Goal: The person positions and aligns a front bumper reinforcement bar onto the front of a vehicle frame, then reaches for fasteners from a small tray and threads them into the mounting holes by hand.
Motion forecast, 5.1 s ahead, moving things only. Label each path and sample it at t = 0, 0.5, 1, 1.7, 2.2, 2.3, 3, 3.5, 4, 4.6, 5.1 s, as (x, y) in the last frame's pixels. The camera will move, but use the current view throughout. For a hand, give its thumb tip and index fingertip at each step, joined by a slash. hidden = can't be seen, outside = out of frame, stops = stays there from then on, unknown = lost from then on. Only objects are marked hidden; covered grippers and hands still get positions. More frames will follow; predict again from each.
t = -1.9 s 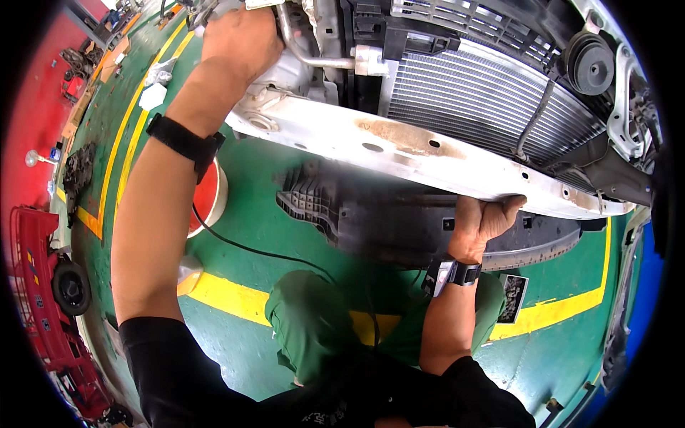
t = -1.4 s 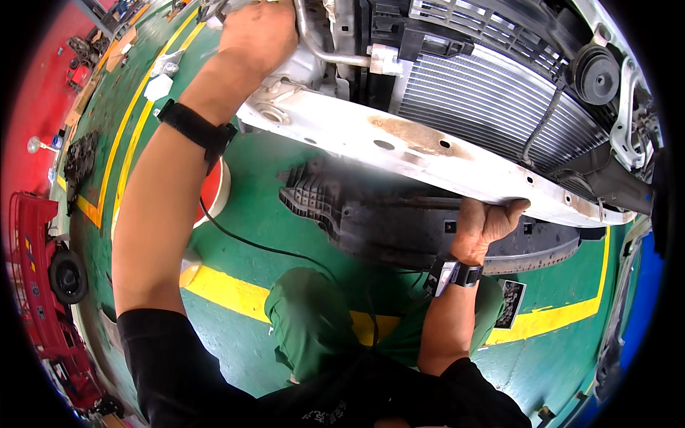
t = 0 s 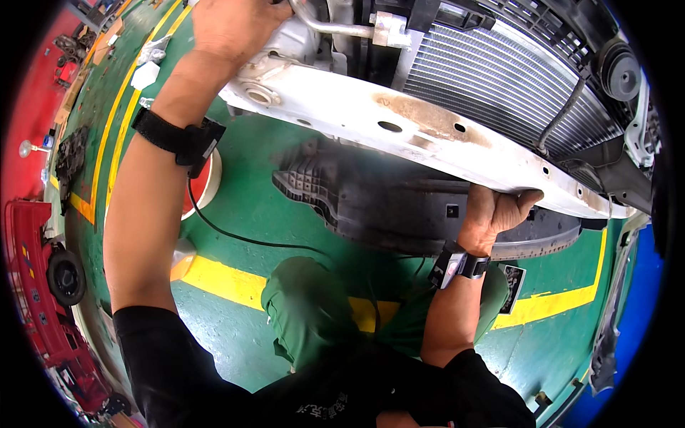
left hand: outside outside outside outside outside outside outside outside outside outside (298, 3)/outside

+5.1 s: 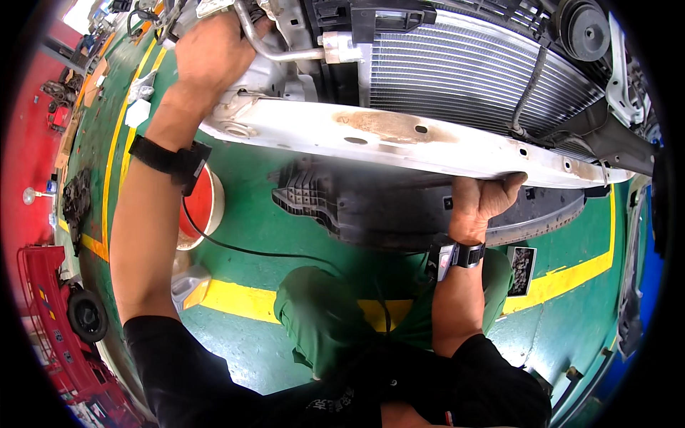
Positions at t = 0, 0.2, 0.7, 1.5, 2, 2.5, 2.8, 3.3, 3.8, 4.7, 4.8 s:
left hand: (262, 30)/(238, 23) (272, 22)/(246, 19) (267, 27)/(241, 20) (262, 31)/(239, 21) (264, 25)/(247, 18) (248, 28)/(262, 27) (227, 25)/(243, 27) (187, 27)/(194, 31) (182, 16)/(189, 20) (183, 8)/(190, 14) (182, 9)/(189, 14)
right hand: (527, 178)/(513, 141) (529, 178)/(515, 141) (526, 177)/(514, 141) (526, 176)/(512, 140) (526, 176)/(513, 140) (522, 176)/(509, 141) (510, 182)/(499, 144) (505, 167)/(485, 127) (506, 167)/(494, 118) stops

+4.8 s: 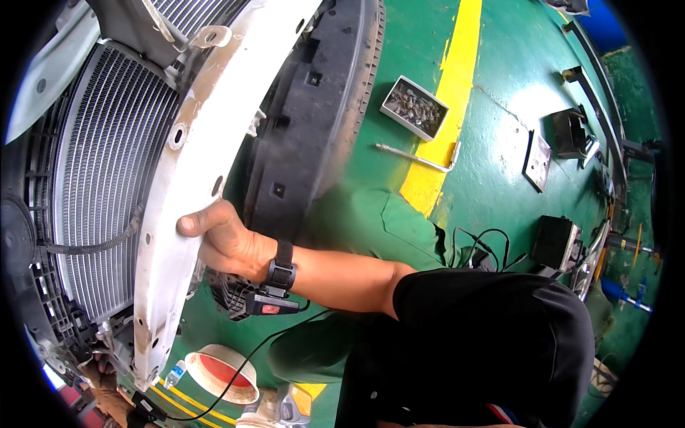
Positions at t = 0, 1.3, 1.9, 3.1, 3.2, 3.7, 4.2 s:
small rectangular tray of bolts: (414, 108) hidden hidden (408, 113) (411, 111) (427, 31) (427, 31)
left hand: (80, 342)/(83, 339) (162, 318)/(145, 321) (149, 298)/(134, 301) (206, 73)/(191, 59) (204, 54)/(181, 47) (280, 3)/outside (301, 0)/outside
right hand: (183, 228)/(156, 191) (230, 145)/(198, 147) (215, 166)/(197, 164) (429, 103)/(433, 102) (429, 99)/(431, 98) (436, 80)/(439, 76) (415, 152)/(404, 145)

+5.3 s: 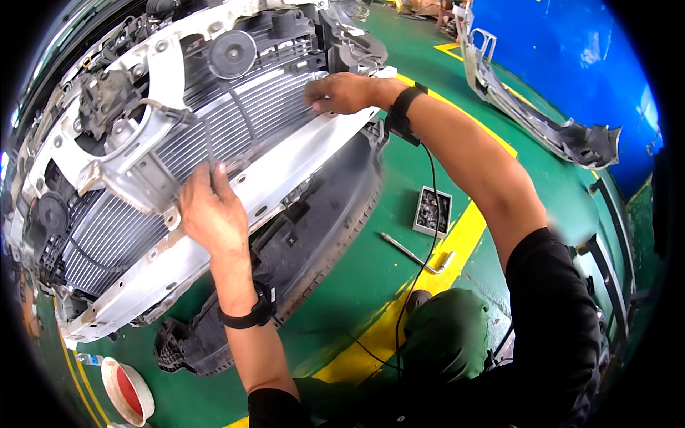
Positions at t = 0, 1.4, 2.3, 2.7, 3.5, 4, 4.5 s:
left hand: (219, 166)/(211, 165) (188, 176)/(196, 190) (239, 176)/(229, 180) (235, 170)/(222, 178) (229, 164)/(207, 178) (231, 160)/(217, 184) (231, 165)/(212, 186)
right hand: (319, 110)/(315, 107) (327, 111)/(324, 115) (321, 107)/(312, 109) (316, 115)/(310, 112) (315, 117)/(311, 122) (304, 122)/(311, 121) (305, 125)/(317, 122)

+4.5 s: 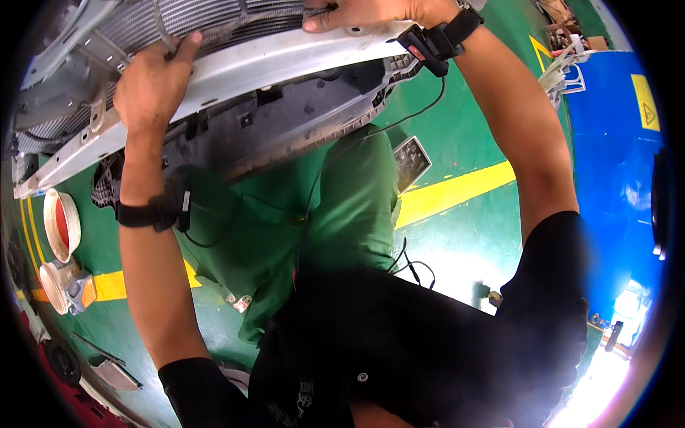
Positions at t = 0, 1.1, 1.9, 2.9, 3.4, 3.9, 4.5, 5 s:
left hand: (198, 37)/(174, 50) (201, 58)/(185, 62) (175, 78)/(178, 81) (130, 91)/(132, 78) (142, 91)/(149, 91) (156, 85)/(156, 82) (158, 85)/(155, 81) (157, 90)/(155, 94)
right hand: (311, 26)/(334, 24) (358, 61)/(338, 28) (368, 33)/(355, 9) (398, 12)/(405, 9) (404, 28)/(412, 21) (382, 46)/(381, 39) (382, 55)/(392, 54) (388, 57)/(401, 59)

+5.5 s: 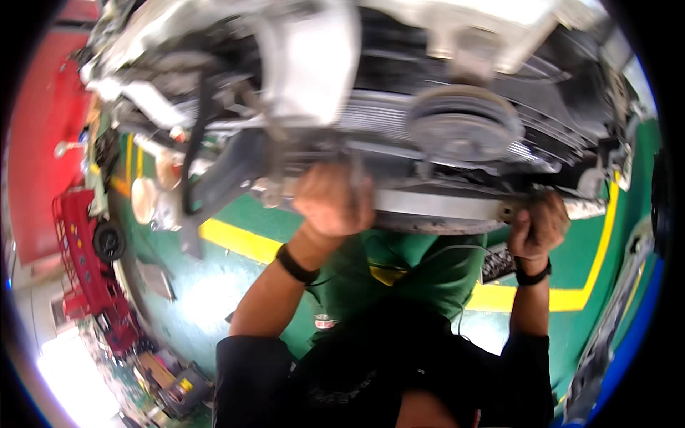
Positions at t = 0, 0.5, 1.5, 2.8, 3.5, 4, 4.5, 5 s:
left hand: (357, 181)/(350, 164) (377, 186)/(367, 174) (190, 162)/(201, 149) (189, 213)/(178, 199) (187, 189)/(184, 169) unknown
right hand: (521, 210)/(526, 208) (494, 195)/(516, 186) (506, 174)/(525, 181) (543, 250)/(549, 235) (535, 250)/(542, 235) (510, 222)/(517, 210) (499, 200)/(504, 197) (489, 203)/(489, 199)

